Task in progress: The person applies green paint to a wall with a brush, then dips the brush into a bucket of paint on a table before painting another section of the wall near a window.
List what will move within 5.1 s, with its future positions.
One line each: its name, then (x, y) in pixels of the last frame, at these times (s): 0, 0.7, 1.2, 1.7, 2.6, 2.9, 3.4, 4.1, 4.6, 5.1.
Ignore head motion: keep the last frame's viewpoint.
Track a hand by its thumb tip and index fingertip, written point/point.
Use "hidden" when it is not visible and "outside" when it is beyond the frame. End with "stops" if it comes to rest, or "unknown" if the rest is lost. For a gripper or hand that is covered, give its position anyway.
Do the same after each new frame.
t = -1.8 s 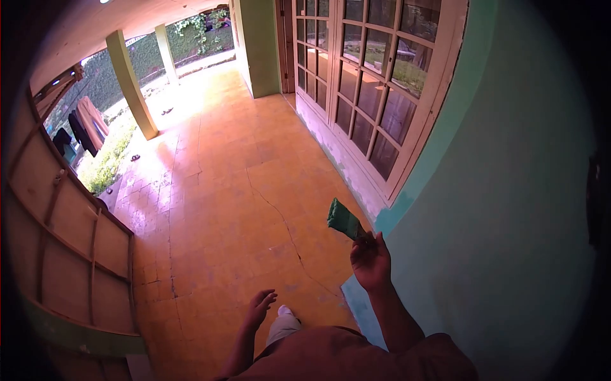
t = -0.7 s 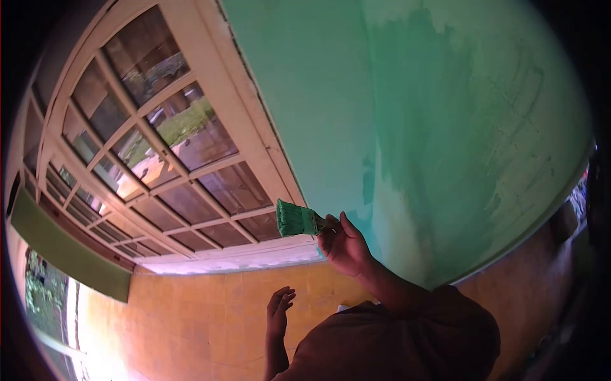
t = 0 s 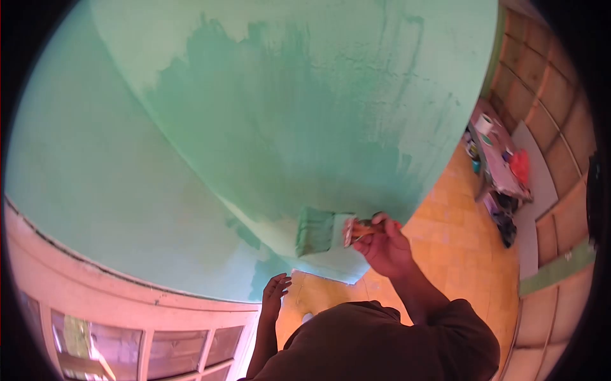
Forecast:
paintbrush with red-tipped handle: (344, 231) (429, 189) (363, 238) (347, 141) (314, 202) (323, 214) (411, 202) (509, 191) (387, 275) (450, 219)
left hand: (282, 281)/(285, 277) (285, 278)/(292, 275) (283, 280)/(290, 277) (280, 282)/(287, 280) (270, 285)/(277, 283) (271, 284)/(278, 282) (278, 284)/(285, 282) (281, 284)/(288, 283) (278, 287)/(285, 285) (275, 288)/(282, 286)
right hand: (392, 220)/(374, 221) (438, 251)/(437, 227) (365, 272)/(365, 267) (360, 223)/(355, 217) (324, 240)/(317, 235) (332, 253)/(333, 247) (405, 251)/(406, 247) (501, 233)/(509, 231) (397, 272)/(396, 275) (442, 254)/(446, 255)

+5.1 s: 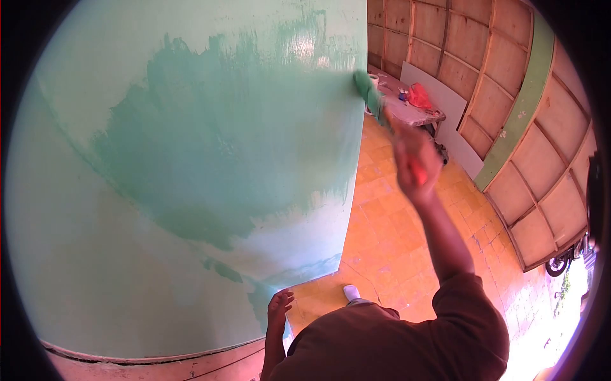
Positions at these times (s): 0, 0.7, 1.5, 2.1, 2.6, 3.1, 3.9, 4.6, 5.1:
paintbrush with red-tipped handle: (388, 120) (374, 119) (359, 173) (357, 182) (389, 117) (369, 185) (365, 155) (347, 168) (343, 91)
right hand: (397, 145)/(401, 141) (385, 147)/(395, 145) (375, 198)/(375, 192) (365, 214)/(361, 208) (399, 139)/(388, 126) (380, 199)/(377, 193) (368, 189)/(363, 184) (365, 190)/(357, 186) (354, 148)/(340, 137)

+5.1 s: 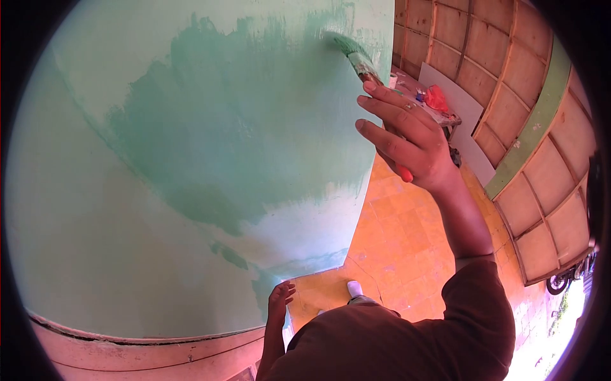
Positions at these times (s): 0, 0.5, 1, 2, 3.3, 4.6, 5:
paintbrush with red-tipped handle: (370, 81) (316, 183) (345, 134) (315, 181) (257, 188) (224, 105) (248, 198)
left hand: (285, 286)/(289, 283) (285, 288)/(289, 285) (282, 288)/(287, 285) (280, 292)/(284, 288) (276, 297)/(281, 293) stops
right hand: (377, 138)/(365, 125) (323, 222)/(312, 215) (359, 148)/(347, 137) (329, 198)/(323, 187) (277, 218)/(273, 208) (247, 137)/(236, 132) (263, 216)/(251, 209)

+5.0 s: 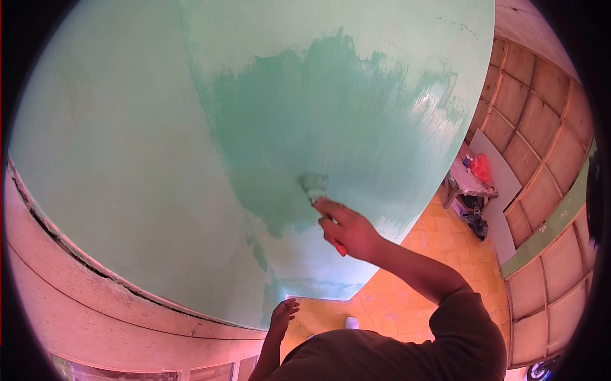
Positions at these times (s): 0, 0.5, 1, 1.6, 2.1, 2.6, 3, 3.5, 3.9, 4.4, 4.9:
paintbrush with red-tipped handle: (322, 204) (362, 92) (320, 225) (353, 161) (406, 122) (372, 186) (443, 61) (361, 215) (472, 109) (431, 188) (508, 116)
left hand: (291, 302)/(295, 300) (293, 302)/(297, 300) (291, 302)/(295, 300) (293, 301)/(297, 299) (291, 298)/(295, 296) (295, 297)/(300, 295) (293, 302)/(297, 301) (296, 305)/(300, 303) (308, 295)/(311, 294) (335, 284)/(338, 284) (357, 280)/(357, 280)
right hand: (328, 224)/(322, 214) (366, 116)/(363, 109) (331, 241)/(327, 235) (361, 200)/(355, 190) (414, 158)/(407, 141) (384, 209)/(378, 199) (443, 112)/(438, 91) (377, 224)/(370, 216) (481, 126)/(482, 118) (437, 209)/(438, 203) (497, 149)/(505, 144)

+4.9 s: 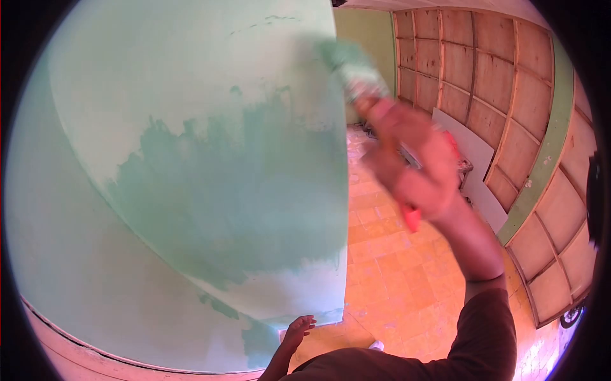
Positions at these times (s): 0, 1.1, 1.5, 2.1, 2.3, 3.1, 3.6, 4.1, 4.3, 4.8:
paintbrush with red-tipped handle: (372, 107) (453, 194) (459, 175) (451, 138) (442, 128) (414, 110) (405, 105) (404, 111) (403, 117) (402, 127)
left hand: (308, 318)/(312, 317) (392, 223)/(393, 224) (408, 178)/(408, 181) (420, 152)/(420, 155) (414, 145)/(413, 148) (391, 117)/(391, 119) (385, 112)/(385, 114) (375, 105)/(375, 107) stops
right hand: (368, 168)/(373, 158) (459, 187)/(457, 189) (472, 171)/(466, 175) (459, 137)/(456, 139) (449, 126)/(446, 129) (419, 108)/(417, 110) (409, 104)/(408, 105) (406, 110)/(406, 111) (404, 116)/(405, 117) (403, 126)/(403, 128)

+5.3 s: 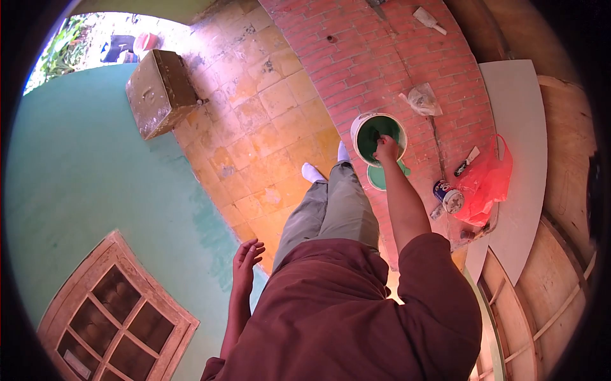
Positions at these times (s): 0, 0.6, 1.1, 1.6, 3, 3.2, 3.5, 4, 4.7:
paintbrush with red-tipped handle: (379, 140) (391, 160) (392, 159) (393, 158) (388, 175) (388, 175) (405, 189) (408, 134) (83, 166)
left hand: (253, 247)/(257, 241) (260, 237)/(264, 229) (262, 236)/(266, 227) (263, 235)/(267, 226) (258, 235)/(260, 228) (258, 234)/(261, 227) (258, 226)/(262, 217) (215, 200)/(222, 190) (137, 221)/(140, 216)
right hand: (378, 139)/(379, 137) (403, 170)/(400, 165) (402, 169)/(400, 164) (405, 170)/(403, 164) (390, 182)/(391, 181) (391, 181)/(390, 180) (411, 193)/(411, 192) (438, 138)/(430, 131) (79, 155)/(82, 156)

